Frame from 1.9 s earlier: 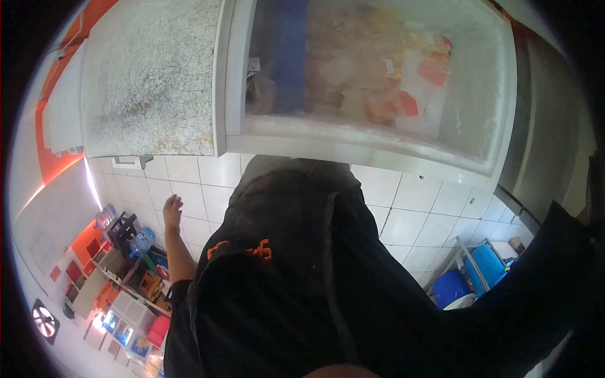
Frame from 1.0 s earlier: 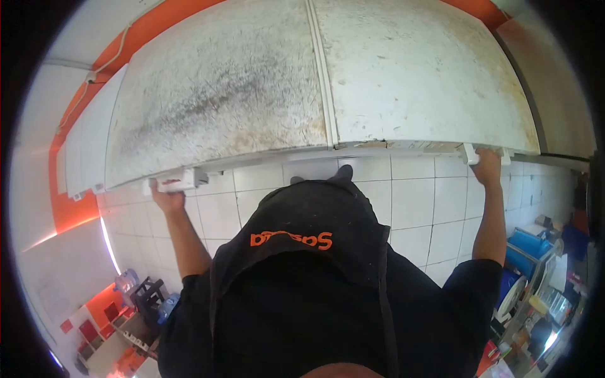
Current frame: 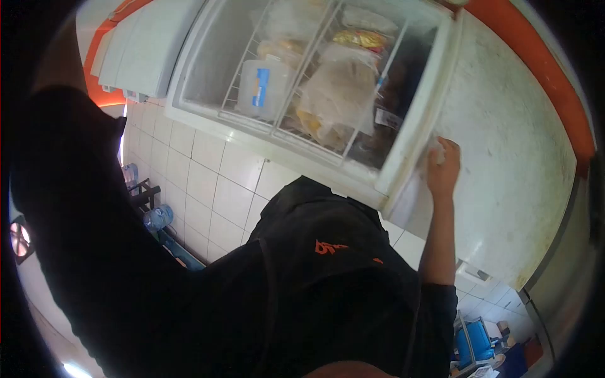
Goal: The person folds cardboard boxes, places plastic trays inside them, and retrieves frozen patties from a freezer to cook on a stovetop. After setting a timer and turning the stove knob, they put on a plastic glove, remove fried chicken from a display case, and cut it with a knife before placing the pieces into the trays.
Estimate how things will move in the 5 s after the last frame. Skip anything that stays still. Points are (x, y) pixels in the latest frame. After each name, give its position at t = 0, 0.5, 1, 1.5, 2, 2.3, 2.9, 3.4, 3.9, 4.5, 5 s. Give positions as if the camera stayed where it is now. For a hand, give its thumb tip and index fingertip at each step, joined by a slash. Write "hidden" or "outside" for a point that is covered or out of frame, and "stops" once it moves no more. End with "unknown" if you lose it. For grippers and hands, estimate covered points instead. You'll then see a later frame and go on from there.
wire basket with blue-labelled tub: (274, 61) (274, 61) (275, 57) (280, 56) (259, 49) (237, 48) stops
wire basket with yellow packet: (342, 80) (342, 80) (342, 80) (342, 80) (342, 80) (342, 80) (344, 66) (343, 77) (342, 69) stops
translucent plastic patty bag: (340, 94) (340, 94) (340, 94) (340, 94) (340, 94) (340, 94) (340, 94) (340, 94) (341, 74) (344, 83) (344, 83)

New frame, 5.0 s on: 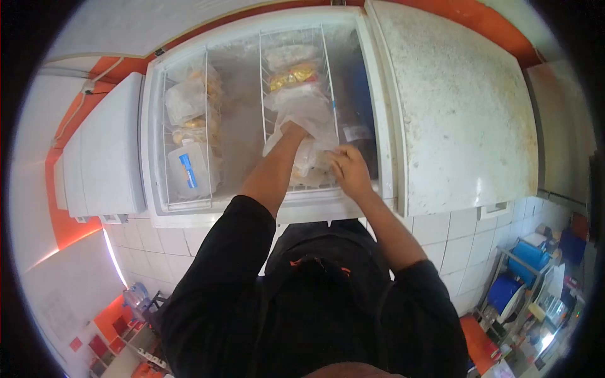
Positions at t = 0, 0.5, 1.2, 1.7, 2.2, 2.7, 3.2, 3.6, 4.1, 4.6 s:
white freezer lid with dark scuffs: (151, 19) (151, 19) (151, 19) (151, 19) (151, 19) hidden outside (271, 108) (259, 90) (259, 90)
round frozen patty: hidden hidden hidden (249, 155) (165, 164) (169, 216) (211, 230) (248, 276) (288, 316) (493, 260)
round frozen patty: hidden hidden hidden (253, 162) (170, 169) (171, 217) (208, 255) (246, 287) (290, 317) (493, 262)
left hand: (314, 115)/(313, 109) (309, 124)/(305, 123) (306, 140)/(304, 139) (248, 168)/(243, 158) (170, 179)/(147, 166) (167, 221)/(153, 209) (215, 228)/(206, 209) (222, 267)/(220, 258) (283, 320)/(278, 312) (493, 266)/(500, 234)
right hand: (334, 161)/(331, 153) (428, 239)/(428, 233) (445, 237)/(447, 231) (405, 222)/(407, 214) outside unknown

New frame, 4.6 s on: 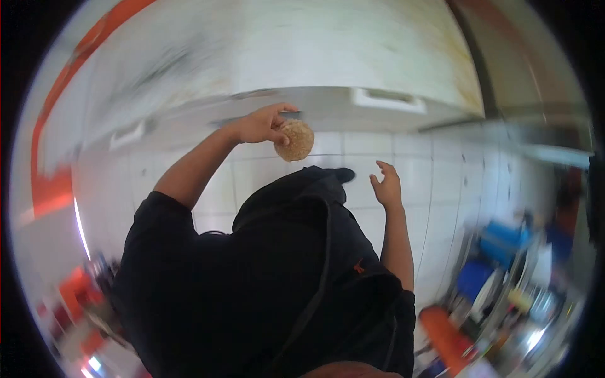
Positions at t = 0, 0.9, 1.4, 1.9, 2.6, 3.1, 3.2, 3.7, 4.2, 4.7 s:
round frozen patty: (294, 140) (481, 303) (475, 346) (431, 375) outside outside outside outside outside outside
round frozen patty: (295, 143) (477, 296) (473, 339) (429, 371) outside outside outside outside outside outside
left hand: (287, 142)/(298, 111) (482, 302)/(480, 300) (475, 345)/(474, 343) (432, 375)/(432, 373) outside outside outside outside outside outside
right hand: (374, 177)/(380, 163) (359, 305)/(356, 307) (413, 348)/(409, 349) (422, 377)/outside outside outside outside outside outside outside

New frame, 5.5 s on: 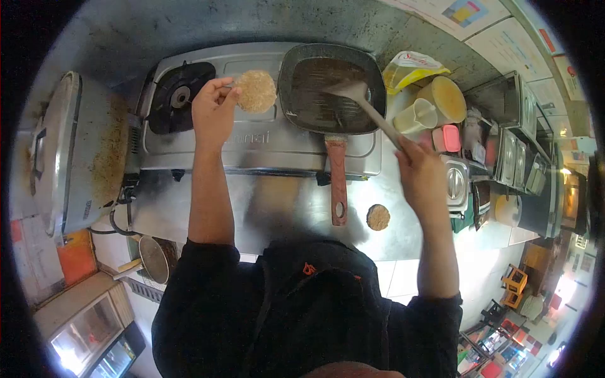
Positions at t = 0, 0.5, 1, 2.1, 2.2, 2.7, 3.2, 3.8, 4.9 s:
round frozen patty: (255, 91) (312, 89) (357, 91) stops
round frozen patty: (378, 217) (378, 217) (378, 217) (395, 219) (390, 194) (325, 96) (325, 90) stops
slotted spatula: (373, 113) (395, 108) (411, 117) (446, 147) (453, 149) (449, 155) (371, 83) (394, 107) (409, 89)
left hand: (237, 86)/(232, 78) (307, 76)/(304, 72) (385, 175)/(386, 160) (399, 231)/(411, 202) (406, 210)/(410, 173) (351, 112)/(321, 70) (255, 205)/(223, 195) (234, 260)/(211, 257) (242, 289)/(225, 289)
right hand: (401, 156)/(403, 139) (412, 151)/(417, 136) (431, 158)/(435, 146) (471, 197)/(475, 184) (475, 202)/(479, 189) (473, 203)/(476, 191) (411, 110)/(408, 106) (441, 144)/(437, 140) (442, 121)/(439, 108)

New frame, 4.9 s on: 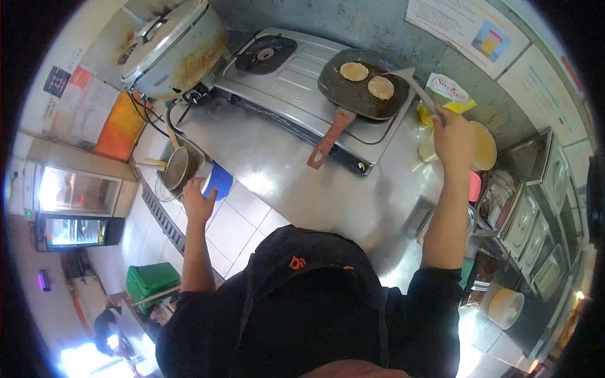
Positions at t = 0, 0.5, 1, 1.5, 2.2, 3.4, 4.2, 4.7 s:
slotted spatula: (421, 93) (383, 84) (412, 89) (375, 77) (416, 101) (394, 79) (390, 106) (365, 89)
left hand: (215, 187)/(204, 176) (218, 198)/(211, 192) (216, 246)/(209, 246) (223, 235)/(215, 233) (207, 209)/(203, 207) (208, 111)/(206, 109) (220, 107)/(218, 106) (285, 24)/(279, 16)
right hand: (431, 110)/(434, 103) (396, 97)/(398, 93) (426, 105)/(430, 99) (389, 88)/(392, 84) (436, 127)/(442, 116) (403, 103)/(413, 101) (388, 129)/(394, 128) (365, 132)/(382, 125)

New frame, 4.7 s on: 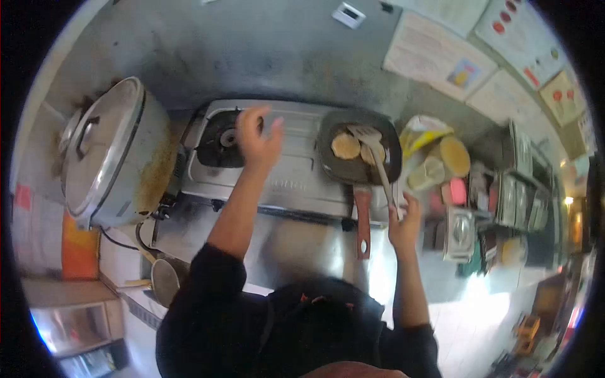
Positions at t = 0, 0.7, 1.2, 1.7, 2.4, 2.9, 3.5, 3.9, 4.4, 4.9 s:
white digital timer: (349, 15) (442, 123) (421, 199) (404, 205) (399, 207) (401, 216) (418, 210) (361, 29) (350, 16) hidden
left hand: (283, 111)/(272, 100) (431, 136)/(449, 77) (420, 231)/(435, 162) (388, 210)/(423, 172) (394, 214)/(411, 178) (395, 222)/(415, 184) (413, 232)/(432, 172) (364, 39)/(358, 10) (360, 26)/(352, 5) (360, 194)/(340, 172)
right hand: (393, 208)/(405, 195) (443, 220)/(448, 199) (438, 220)/(418, 161) (398, 221)/(413, 172) (393, 228)/(408, 177) (393, 235)/(410, 188) (418, 244)/(428, 180) (406, 281)/(433, 263) (396, 345)/(413, 341) (417, 328)/(430, 322)

